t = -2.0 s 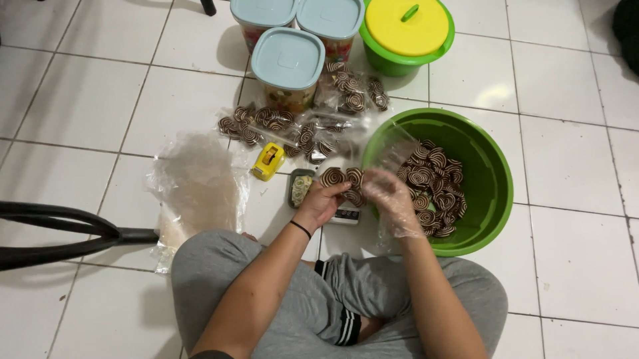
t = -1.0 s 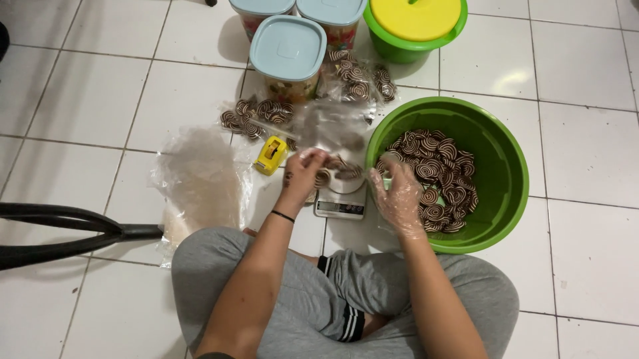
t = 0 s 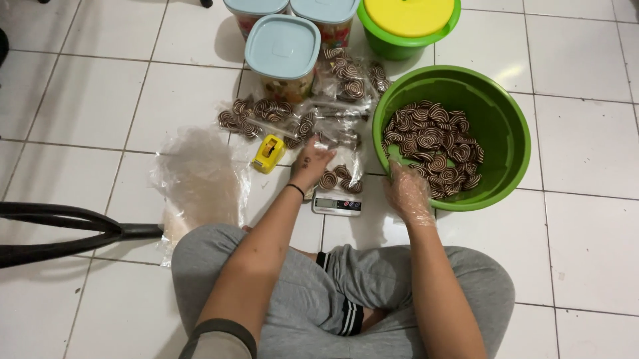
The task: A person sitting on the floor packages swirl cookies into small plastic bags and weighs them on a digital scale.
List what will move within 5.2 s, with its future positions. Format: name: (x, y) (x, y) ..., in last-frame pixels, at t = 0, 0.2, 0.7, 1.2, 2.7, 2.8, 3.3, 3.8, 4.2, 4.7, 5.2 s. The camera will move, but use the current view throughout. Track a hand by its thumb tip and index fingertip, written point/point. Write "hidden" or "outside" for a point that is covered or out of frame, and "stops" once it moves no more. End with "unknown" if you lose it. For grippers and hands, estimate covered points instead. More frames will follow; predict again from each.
clear plastic bag of swirl cookies: (339, 165) (342, 168) (342, 168) (337, 171) (373, 161) (382, 158) (395, 152) (397, 148) (399, 149) (408, 144) (398, 160)
left hand: (336, 153)/(318, 138) (327, 139)/(308, 116) (320, 180)/(315, 175) (320, 186)/(314, 180) (363, 174)/(358, 162) (373, 171)/(368, 154) (390, 178)/(387, 149) (389, 169)/(387, 141) (395, 159)/(383, 146) (400, 146)/(389, 135) (393, 138)/(391, 143)
right hand: (383, 181)/(388, 165) (384, 176)/(394, 161) (366, 223)/(367, 214) (350, 172)/(365, 175) (383, 185)/(377, 174) (386, 183)/(380, 172) (400, 176)/(397, 169) (405, 170)/(401, 162) (402, 177)/(402, 168) (410, 160)/(407, 157) (410, 157)/(407, 158)

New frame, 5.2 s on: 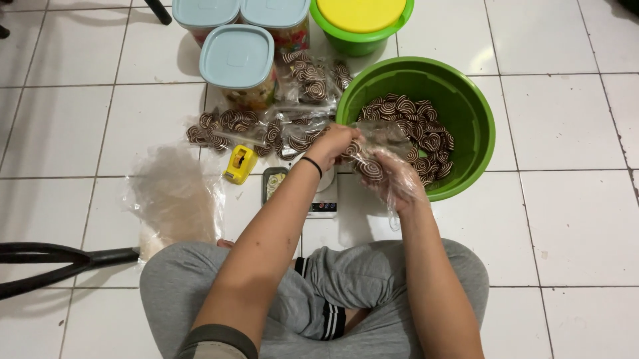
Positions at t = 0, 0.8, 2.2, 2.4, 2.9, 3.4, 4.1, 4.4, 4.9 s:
clear plastic bag of swirl cookies: (369, 155) (326, 180) (324, 176) (324, 175) (323, 179) (327, 178) (326, 177) (321, 179) (326, 185)
left hand: (363, 133)/(363, 138) (320, 189)/(321, 176) (326, 188)/(323, 183) (328, 192)/(324, 175) (329, 192)/(325, 169) (330, 190)/(324, 165) (331, 182)/(328, 164) (326, 177)/(323, 170) (329, 182)/(327, 169)
right hand: (378, 151)/(376, 152) (336, 173)/(334, 175) (338, 192)/(338, 189) (337, 192)/(341, 184) (331, 193)/(334, 188) (328, 194)/(337, 190) (342, 184)/(342, 179) (336, 192)/(338, 169) (329, 192)/(334, 176)

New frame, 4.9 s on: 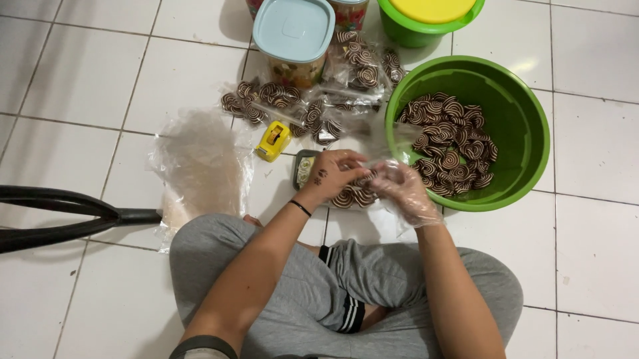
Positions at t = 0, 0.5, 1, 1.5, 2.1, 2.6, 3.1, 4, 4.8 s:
clear plastic bag of swirl cookies: (363, 176) (368, 171) (366, 175) (359, 172) (348, 178) (347, 182) (344, 168) (342, 157) (343, 157)
left hand: (368, 173)/(367, 159) (361, 161)/(360, 169) (364, 170)/(361, 171) (355, 167)/(358, 167) (320, 135)/(309, 124) (312, 166)/(317, 164) (309, 160)/(308, 160) (323, 170)/(324, 167) (326, 171)/(324, 166)
right hand: (367, 182)/(372, 167) (373, 175)/(376, 159) (371, 177)/(377, 168) (374, 177)/(381, 156) (394, 163)/(398, 155) (353, 185)/(380, 167) (370, 160)/(371, 159) (386, 186)/(394, 171) (363, 163)/(382, 156)

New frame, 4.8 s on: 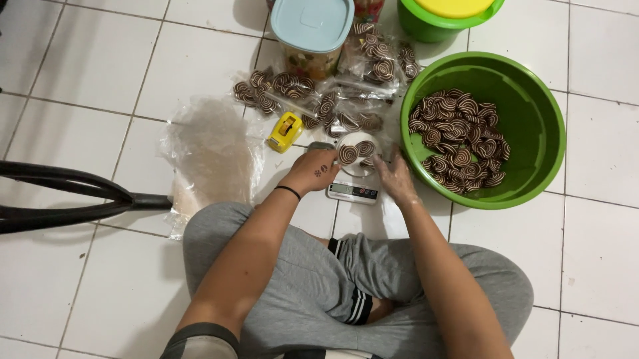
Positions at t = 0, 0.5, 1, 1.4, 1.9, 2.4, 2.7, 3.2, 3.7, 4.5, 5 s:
clear plastic bag of swirl cookies: (356, 150) (351, 163) (331, 140) (332, 139) (331, 144) (335, 150) (339, 151) (339, 151) (350, 154) (346, 150) (322, 130)
left hand: (339, 163)/(336, 158) (335, 155)/(325, 169) (318, 117)/(326, 133) (330, 117)/(326, 130) (320, 118)/(326, 124) (328, 122)/(334, 128) (323, 120)/(335, 129) (318, 122)/(328, 130) (346, 145)/(345, 132) (324, 137)/(330, 138) (292, 111)/(299, 120)
right hand: (375, 157)/(393, 151) (375, 155)/(380, 155) (347, 168)/(362, 168) (353, 167)/(374, 134) (369, 163)/(366, 152) (356, 173)/(366, 146) (375, 147)/(373, 137) (377, 142)/(383, 118) (387, 124)/(387, 122) (394, 128)/(382, 102) (381, 115)/(375, 88)

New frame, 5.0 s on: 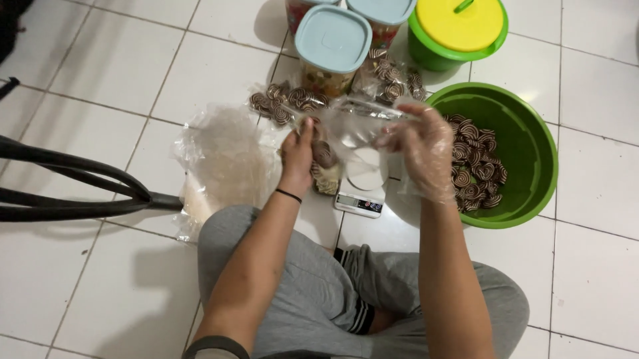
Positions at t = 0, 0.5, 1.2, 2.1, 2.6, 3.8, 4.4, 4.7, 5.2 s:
clear plastic bag of swirl cookies: (344, 138) (322, 120) (321, 119) (328, 124) (327, 122) (344, 152) (346, 155) (347, 151) (340, 143)
small silica gel packet: hidden hidden hidden hidden hidden (354, 152) (341, 158) (334, 153) hidden
left hand: (314, 118)/(317, 127) (277, 106)/(292, 114) (280, 105)/(297, 115) (285, 109)/(301, 118) (287, 110)/(301, 116) (330, 126)/(333, 141) (339, 125)/(334, 151) (339, 127)/(335, 146) (306, 121)/(314, 131)
right hand: (400, 127)/(396, 103) (334, 182)/(342, 176) (330, 171)/(342, 169) (324, 198)/(331, 187) (330, 177)/(340, 178) (339, 144)/(362, 147) (334, 153)/(371, 140) (349, 149)/(373, 131) (331, 174)/(364, 139)

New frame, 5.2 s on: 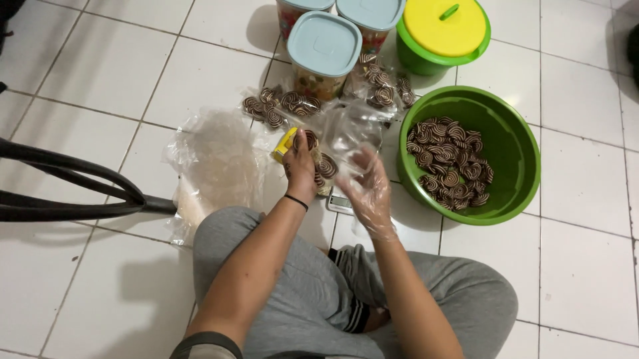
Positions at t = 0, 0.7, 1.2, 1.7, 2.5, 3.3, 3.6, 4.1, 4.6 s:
clear plastic bag of swirl cookies: (337, 150) (342, 163) (361, 177) (351, 168) (375, 185) (370, 186) (372, 192) stops
left hand: (305, 129)/(312, 139) (315, 136)/(316, 146) (345, 150)/(348, 166) (326, 142)/(338, 151) (373, 168)/(353, 183) (361, 163)/(363, 167) (364, 173)/(368, 174) (358, 177)/(365, 176) (359, 186)/(363, 179)
right hand: (330, 179)/(361, 145) (396, 165)/(400, 177) (407, 154)/(406, 153) (368, 180)/(364, 174) (383, 190)/(385, 185) (388, 193)/(387, 188) (396, 182)/(394, 178) (402, 189)/(398, 184) (395, 191)/(396, 187)

